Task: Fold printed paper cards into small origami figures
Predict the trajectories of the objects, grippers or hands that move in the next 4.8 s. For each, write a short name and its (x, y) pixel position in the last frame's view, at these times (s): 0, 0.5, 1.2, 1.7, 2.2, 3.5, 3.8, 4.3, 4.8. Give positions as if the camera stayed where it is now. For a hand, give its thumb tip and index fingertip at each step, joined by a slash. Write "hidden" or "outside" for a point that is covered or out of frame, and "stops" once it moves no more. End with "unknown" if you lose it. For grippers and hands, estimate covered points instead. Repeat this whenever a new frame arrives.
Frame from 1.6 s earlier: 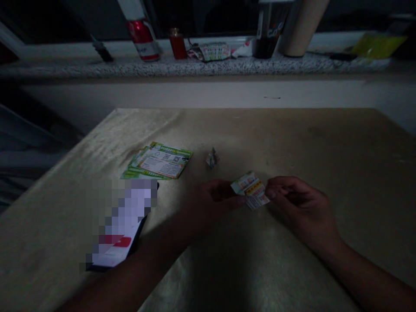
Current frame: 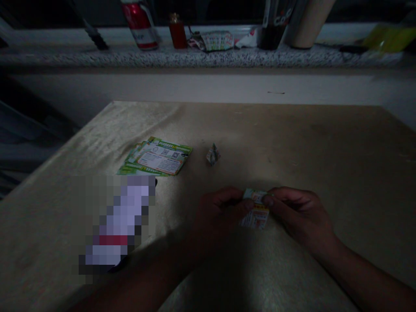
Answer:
folded printed paper card: (256, 208) (249, 212) (255, 199) (255, 206) (253, 206) (252, 207) (257, 203) stops
left hand: (253, 205)/(252, 207) (247, 203)/(251, 212) (249, 211)/(252, 206) (245, 211)/(245, 217) (242, 209)/(241, 216) (250, 212)/(248, 220) (248, 210)/(243, 215) (241, 212)/(242, 217) (246, 211)/(242, 209)
right hand: (263, 201)/(264, 207) (262, 213)/(260, 199) (264, 218)/(261, 210) (269, 206)/(269, 210) (263, 209)/(265, 202) (262, 207)/(261, 214) (265, 202)/(265, 209) (265, 203)/(264, 209) (266, 200)/(266, 205)

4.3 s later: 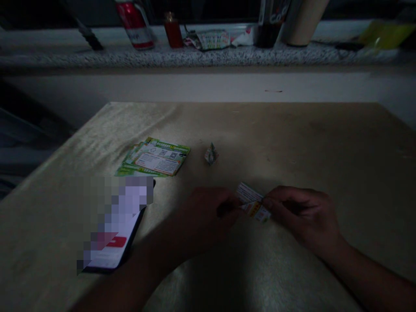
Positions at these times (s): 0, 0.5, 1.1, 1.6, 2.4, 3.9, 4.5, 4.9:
folded printed paper card: (254, 202) (254, 200) (254, 196) (255, 195) (256, 196) (253, 198) (262, 201) (261, 205)
left hand: (240, 211)/(241, 216) (245, 210)/(241, 209) (252, 202)/(250, 205) (251, 206)/(245, 203) (245, 203)/(240, 210) (250, 200)/(249, 206) (246, 209)/(242, 217) (248, 211)/(244, 218)
right hand: (263, 202)/(263, 208) (264, 198)/(265, 203) (267, 196)/(269, 199) (270, 194)/(270, 198) (272, 196)/(270, 199) (253, 210)/(250, 206) (263, 209)/(265, 213) (263, 213)/(262, 216)

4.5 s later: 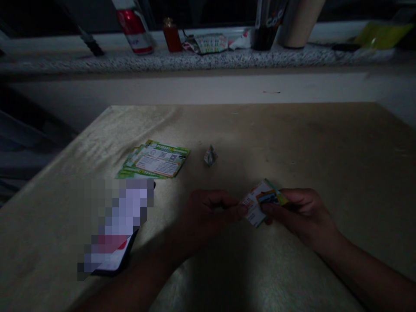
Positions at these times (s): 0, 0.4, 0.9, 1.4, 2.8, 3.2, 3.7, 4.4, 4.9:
folded printed paper card: (261, 202) (260, 205) (260, 211) (260, 217) (251, 209) (251, 206) (250, 205) (253, 209) (252, 212)
left hand: (245, 210)/(242, 218) (247, 212)/(243, 219) (245, 218)/(238, 222) (245, 223)/(240, 225) (242, 212)/(239, 214) (244, 210)/(241, 210) (241, 205)/(237, 209) (242, 213)/(242, 215) (246, 214)/(244, 215)
right hand: (262, 210)/(264, 214) (262, 214)/(261, 217) (262, 217)/(261, 221) (260, 223)/(263, 227) (259, 211)/(258, 212) (264, 203)/(264, 208) (261, 209)/(265, 210) (265, 205)/(271, 213) (261, 205)/(265, 213)

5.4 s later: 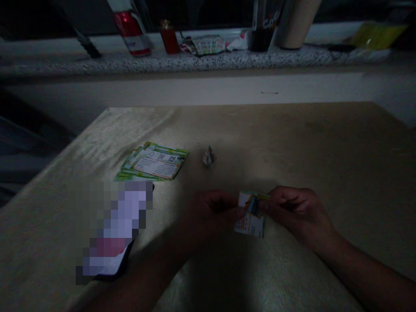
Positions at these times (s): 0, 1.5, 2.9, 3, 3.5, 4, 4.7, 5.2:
folded printed paper card: (251, 213) (251, 223) (249, 227) (249, 227) (250, 209) (252, 206) (242, 210) (245, 206)
left hand: (246, 213)/(244, 210) (242, 211)/(240, 210) (238, 205)/(234, 207) (233, 194)/(234, 205) (254, 234)/(245, 212) (240, 219)/(243, 211) (254, 227)/(247, 221) (230, 222)/(253, 199)
right hand: (259, 206)/(268, 216) (257, 210)/(262, 218) (254, 215)/(261, 223) (255, 214)/(262, 222) (257, 202)/(263, 208) (263, 201)/(261, 201) (252, 219)/(251, 213) (258, 201)/(256, 194)

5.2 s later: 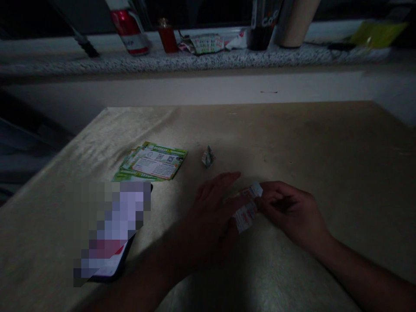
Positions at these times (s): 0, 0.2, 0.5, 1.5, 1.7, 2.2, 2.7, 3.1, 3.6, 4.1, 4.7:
folded printed paper card: (244, 206) (247, 207) (250, 210) (249, 209) (249, 204) (248, 194) (237, 188) (242, 192) (240, 204) (239, 210) (241, 213)
left hand: (229, 222)/(253, 199) (235, 238)/(254, 217) (243, 236)/(252, 224) (250, 235)/(257, 223) (246, 226)/(256, 218) (241, 206)/(244, 208) (232, 198)/(235, 203) (239, 206)/(244, 207) (244, 213)/(238, 202) (240, 214)/(241, 218) (242, 213)/(244, 221)
right hand: (257, 201)/(256, 195) (258, 198)/(256, 182) (257, 202)/(257, 203) (259, 211)/(262, 219) (261, 207)/(262, 215) (264, 209)/(261, 210) (249, 210)/(249, 215) (256, 203)/(255, 205) (254, 210)/(257, 217) (258, 209)/(258, 219) (256, 216)/(255, 224)

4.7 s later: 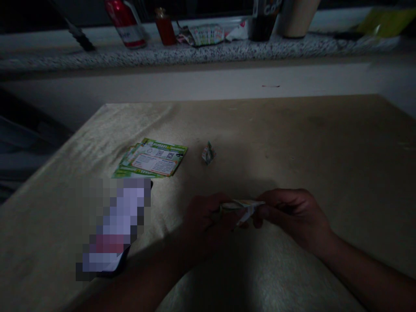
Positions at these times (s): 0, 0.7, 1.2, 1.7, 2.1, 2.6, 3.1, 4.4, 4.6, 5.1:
left hand: (243, 209)/(245, 217) (243, 210)/(245, 226) (242, 210)/(246, 225) (241, 212)/(248, 216) (240, 213)/(246, 215) (240, 213)/(246, 215) (242, 208)/(247, 217) (243, 209)/(252, 221) (241, 209)/(239, 215) (244, 211)/(243, 212)
right hand: (257, 212)/(256, 220) (261, 214)/(259, 217) (266, 212)/(264, 218) (263, 210)/(261, 217) (261, 208)/(261, 214) (264, 204)/(263, 212) (260, 201)/(263, 212) (258, 204)/(259, 215) (259, 204)/(260, 217) (253, 207)/(259, 218)

